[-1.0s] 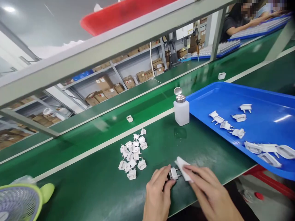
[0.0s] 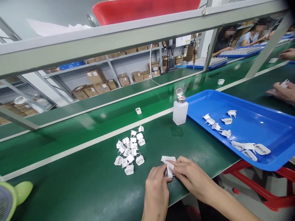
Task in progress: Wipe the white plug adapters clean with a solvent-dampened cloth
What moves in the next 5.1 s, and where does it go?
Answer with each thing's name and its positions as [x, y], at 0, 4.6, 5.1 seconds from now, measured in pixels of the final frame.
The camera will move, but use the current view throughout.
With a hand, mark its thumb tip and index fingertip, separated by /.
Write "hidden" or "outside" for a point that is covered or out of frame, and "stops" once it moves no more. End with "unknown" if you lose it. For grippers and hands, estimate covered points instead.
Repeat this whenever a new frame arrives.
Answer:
white cleaning cloth: [169, 165] [219, 168] [204, 148]
white plug adapter: [166, 172] [233, 123] [233, 123]
white plug adapter: [141, 129] [185, 164] [178, 158]
left hand: [160, 177]/[169, 166] [182, 162]/[199, 164] [181, 162]/[181, 151]
right hand: [173, 169]/[176, 182] [229, 165]/[219, 164] [209, 164]/[203, 153]

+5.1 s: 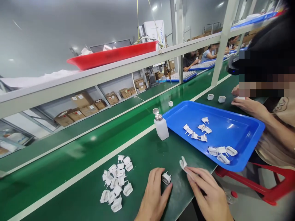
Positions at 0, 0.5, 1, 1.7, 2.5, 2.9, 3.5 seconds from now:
white cleaning cloth: [183, 164] [163, 179] [166, 182] [168, 177] [166, 184] [167, 179] [169, 185]
white plug adapter: [166, 179] [160, 182] [163, 184] [165, 187] [160, 183] [156, 177] [160, 179]
left hand: [168, 184]/[167, 171] [161, 185]/[166, 177] [163, 187]/[166, 185] [168, 196]/[163, 182] [161, 182]/[163, 181] [152, 176]/[158, 178] [157, 176]/[164, 182]
right hand: [190, 181]/[184, 170] [171, 187]/[156, 176] [175, 197]/[159, 180] [170, 182]/[165, 182] [174, 194]/[163, 181] [175, 187]/[166, 177] [172, 181]/[165, 185]

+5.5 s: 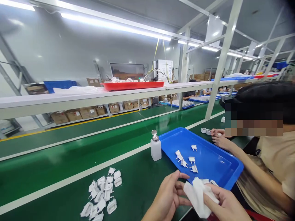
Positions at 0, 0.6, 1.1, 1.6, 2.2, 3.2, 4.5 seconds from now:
white cleaning cloth: [199, 196] [176, 187] [167, 197] [157, 208] [160, 217] [161, 215] [164, 216]
left hand: [180, 170]/[188, 177] [164, 185]/[162, 178] [164, 197]/[157, 187] [154, 198]/[150, 194] [144, 205]/[152, 203] [140, 201]/[145, 205] [148, 196]/[152, 200]
right hand: [193, 190]/[193, 197] [173, 187]/[169, 181] [171, 199]/[166, 184] outside outside [176, 209]/[176, 219] [175, 213]/[172, 216]

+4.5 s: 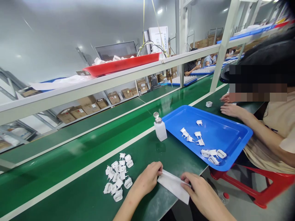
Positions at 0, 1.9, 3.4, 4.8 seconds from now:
white cleaning cloth: [174, 185] outside [185, 216] [178, 204]
left hand: [157, 172]/[161, 175] [168, 216]/[176, 209] [178, 211]/[172, 189] [167, 197]/[165, 186]
right hand: [184, 182]/[182, 184] [179, 215]/[172, 211] [197, 203]/[190, 184] [195, 213]/[185, 214]

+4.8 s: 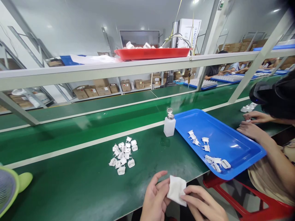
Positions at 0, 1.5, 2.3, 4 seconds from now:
white cleaning cloth: [177, 190] [189, 138] [184, 137] [180, 138]
left hand: [169, 181]/[166, 173] [167, 123]/[166, 116] [161, 128]/[166, 117] [157, 129]/[166, 117]
right hand: [190, 202]/[182, 199] [193, 135]/[189, 135] [188, 129]/[184, 130] [183, 131]/[180, 131]

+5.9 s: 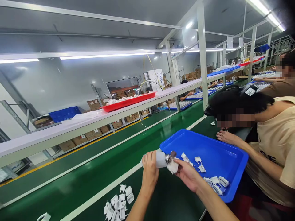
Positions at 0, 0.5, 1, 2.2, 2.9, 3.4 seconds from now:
white cleaning cloth: [173, 166] [178, 171] hidden [180, 172] outside outside
left hand: [153, 166]/[158, 152] [156, 155]/[153, 152] [140, 181]/[134, 169] outside/[158, 212] outside/[163, 220] outside
right hand: [173, 156]/[170, 156] [175, 162]/[174, 162] unknown

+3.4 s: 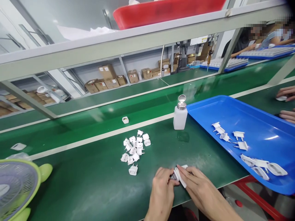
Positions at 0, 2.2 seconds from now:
white cleaning cloth: [181, 175] [215, 167]
white plug adapter: [174, 176] [203, 171]
left hand: [169, 180]/[178, 175] [205, 171]/[192, 173]
right hand: [186, 181]/[174, 167] [211, 179]/[199, 167]

